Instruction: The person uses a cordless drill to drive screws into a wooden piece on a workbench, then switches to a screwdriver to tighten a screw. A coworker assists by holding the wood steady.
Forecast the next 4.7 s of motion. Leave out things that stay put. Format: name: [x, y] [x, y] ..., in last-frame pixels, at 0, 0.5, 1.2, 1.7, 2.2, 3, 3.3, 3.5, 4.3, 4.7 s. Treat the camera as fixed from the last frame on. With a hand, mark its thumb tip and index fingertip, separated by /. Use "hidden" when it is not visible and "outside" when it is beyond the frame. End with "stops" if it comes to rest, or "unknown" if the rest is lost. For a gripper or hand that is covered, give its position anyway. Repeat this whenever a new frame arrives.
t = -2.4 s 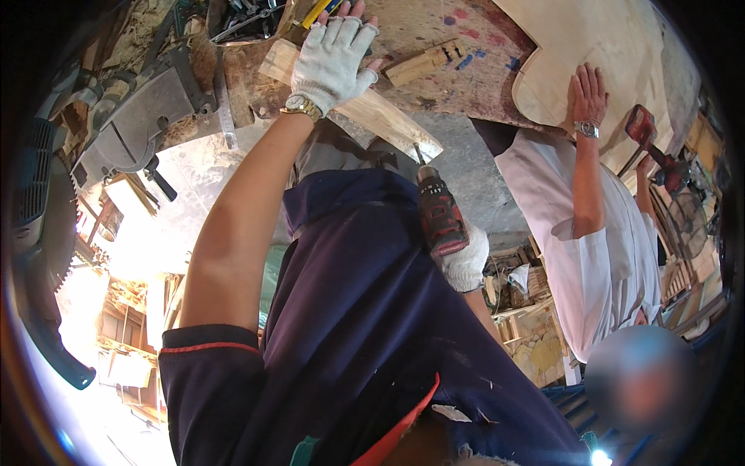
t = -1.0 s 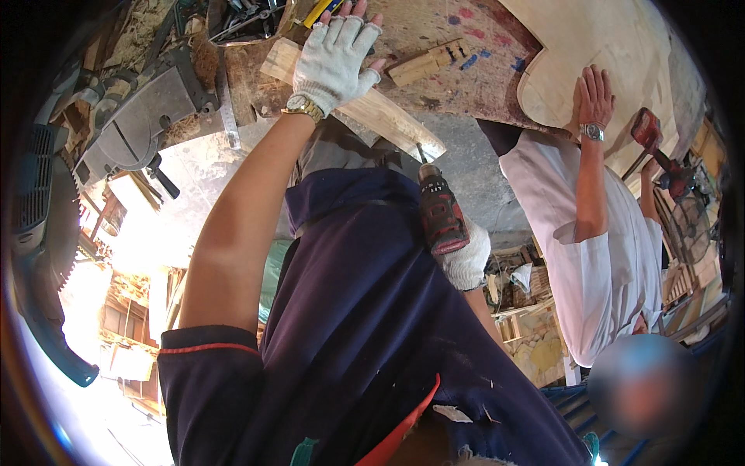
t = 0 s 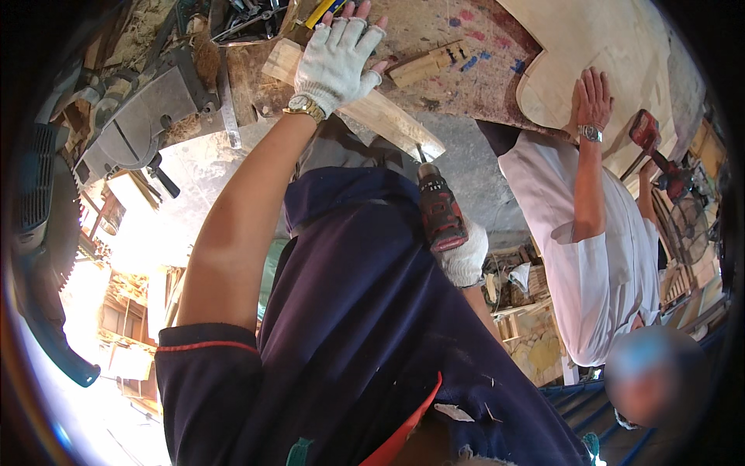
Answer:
red and black cordless drill: [440, 211] [438, 212] [440, 207] [440, 207] [439, 208] [484, 234] [491, 250] [482, 259] [462, 282] [462, 287]
short wooden plank: [356, 103] [356, 103] [358, 101] [358, 101] [358, 101] [363, 95] [365, 96] [367, 95] [369, 85] [370, 85]
left hand: [383, 66]/[377, 18] [381, 67]/[376, 23] [375, 62]/[373, 19] [379, 64]/[375, 21] [380, 66]/[376, 25] [374, 51]/[379, 13] [379, 60]/[377, 25] [375, 87]/[380, 53] [354, 97]/[382, 68] [354, 98]/[382, 66]
right hand: [429, 222]/[439, 214] [428, 224]/[438, 215] [424, 219]/[436, 214] [423, 216]/[433, 209] [431, 222]/[439, 208] [456, 247]/[465, 236] [466, 256]/[464, 246] [464, 267]/[456, 255] [442, 298]/[437, 287] [438, 302]/[438, 289]

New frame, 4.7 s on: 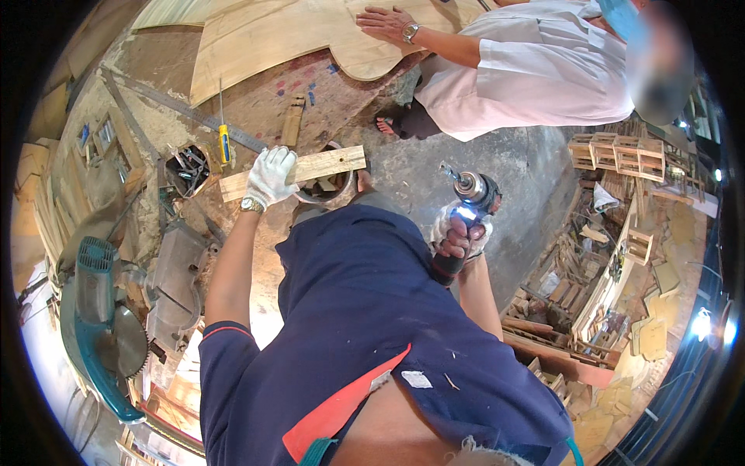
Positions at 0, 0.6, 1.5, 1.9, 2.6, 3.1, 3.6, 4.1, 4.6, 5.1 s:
red and black cordless drill: [476, 203] [451, 153] [361, 110] [368, 108] [356, 112] [336, 116] [319, 105] [316, 74] [347, 132] [329, 175]
short wooden plank: [298, 170] [295, 165] [227, 224] [229, 224] [227, 236] [226, 244] [243, 284] [353, 301] [159, 354] hidden
left hand: [298, 186]/[291, 154] [305, 179]/[277, 172] [256, 241]/[239, 259] [261, 239]/[237, 255] [258, 246]/[236, 269] [258, 256]/[237, 276] [272, 292]/[264, 310] [342, 307]/[356, 301] [197, 397]/[190, 390] [285, 216]/[254, 185]
right hand: [478, 237]/[463, 228] [459, 192]/[440, 186] [400, 121]/[390, 134] [411, 124]/[403, 142] [400, 134]/[399, 144] [383, 135]/[386, 150] [330, 80]/[325, 85] [381, 12]/[372, 7] [381, 75]/[370, 77] [362, 184]/[349, 203]

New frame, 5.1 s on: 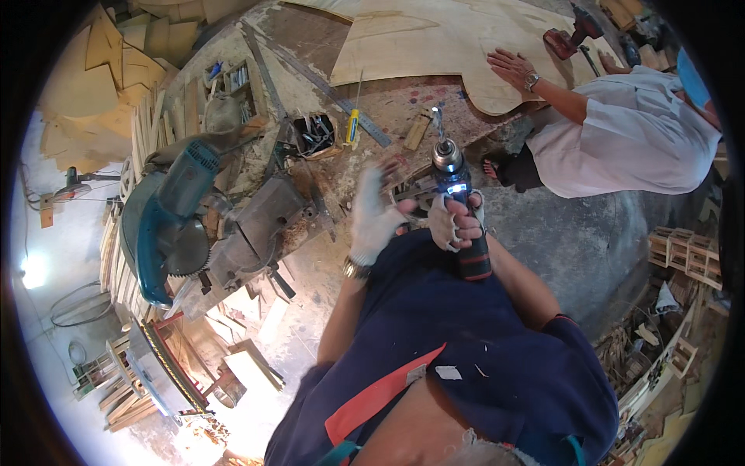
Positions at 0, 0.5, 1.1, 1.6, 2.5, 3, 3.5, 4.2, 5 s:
red and black cordless drill: [452, 181] [444, 166] [429, 166] [423, 157] [422, 149] [425, 145] [420, 145] [437, 138] [474, 206]
left hand: [397, 206]/[379, 169] [458, 151]/[446, 143] [447, 149]/[438, 136] [440, 141]/[433, 133] [437, 136]/[431, 129] [439, 134]/[435, 129] [437, 130]/[431, 121] [391, 120]/[407, 123] [475, 158]/[461, 164]
right hand: [476, 198]/[463, 210] [449, 184]/[444, 192] [428, 179]/[431, 178] [426, 175]/[426, 179] [425, 170]/[425, 175] [425, 166]/[427, 176] [427, 168]/[430, 170] [443, 162]/[448, 138] [459, 184]/[453, 177]

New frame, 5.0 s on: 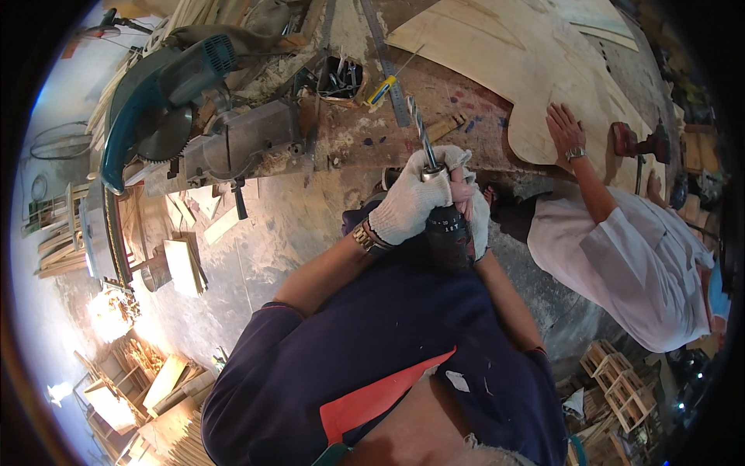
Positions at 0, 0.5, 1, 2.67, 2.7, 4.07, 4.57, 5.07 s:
red and black cordless drill: [447, 227] [440, 242] [449, 221] [433, 204] [435, 206] [456, 216] stops
left hand: [472, 189]/[455, 186] [459, 207]/[446, 209] [460, 180]/[450, 184] [436, 147]/[439, 159] [440, 154]/[441, 164] [482, 243]/[465, 233] [471, 180]/[467, 188] [493, 249]/[475, 244]
right hand: [448, 197]/[446, 187] [447, 218]/[450, 196] [466, 184]/[455, 176] [452, 199]/[459, 180] [453, 200]/[461, 182] [459, 203]/[457, 187] [454, 206]/[458, 179] [470, 201]/[458, 189]

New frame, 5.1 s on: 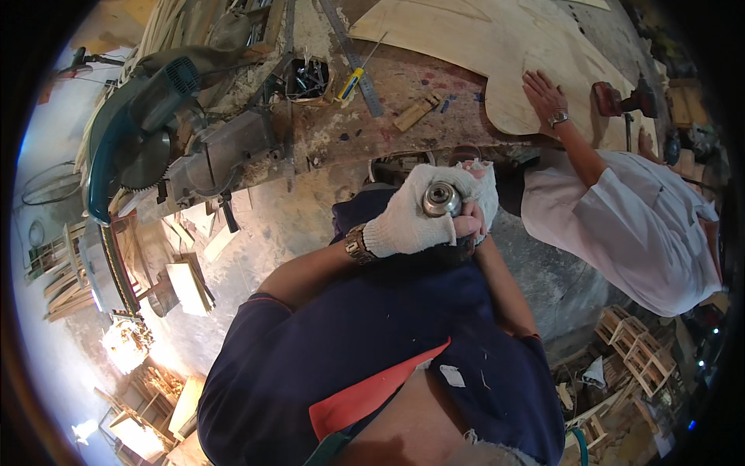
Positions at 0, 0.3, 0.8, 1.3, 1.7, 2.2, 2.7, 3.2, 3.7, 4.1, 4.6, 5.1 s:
red and black cordless drill: [442, 203] [448, 201] [475, 197] [475, 202] [354, 125] [343, 116] [400, 90] [390, 55] stops
yellow and blue screwdriver: [355, 77] [355, 77] [355, 77] [355, 77] [355, 77] [385, 63] [491, 145] [479, 117] [480, 106] [484, 94] [480, 80] [478, 65]
left hand: [476, 226]/[456, 223] [481, 218]/[462, 218] [515, 206]/[500, 208] [518, 209]/[509, 190] [382, 130]/[375, 126] [363, 119]/[357, 112] [408, 99]/[414, 90] [396, 69]/[400, 63] [402, 71]/[406, 63] [400, 71]/[405, 63] [391, 75]/[407, 63] [393, 77]/[406, 63]
right hand: [457, 181]/[443, 171] [471, 186]/[452, 168] [471, 181]/[458, 163] [460, 178]/[453, 162] [372, 110]/[374, 86] [378, 94]/[381, 83] [482, 170]/[492, 151] [470, 143]/[476, 130] [471, 128]/[476, 117] [474, 114]/[478, 103] [470, 94]/[478, 83] [473, 72]/[478, 66]

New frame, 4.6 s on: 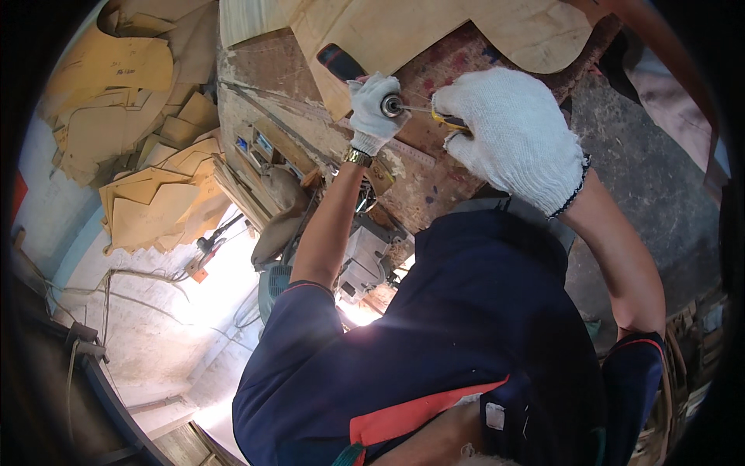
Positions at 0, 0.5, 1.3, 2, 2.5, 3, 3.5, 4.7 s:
yellow and blue screwdriver: [439, 114] [415, 97] [475, 119] [429, 118] [459, 112] [490, 108] [505, 140] [499, 141]
right hand: [454, 130]/[448, 103] [425, 102]/[422, 80] [491, 146]/[493, 119] [440, 133]/[441, 113] [424, 111]/[422, 102] [515, 123]/[510, 101] [520, 158]/[525, 133] [514, 162]/[517, 138]

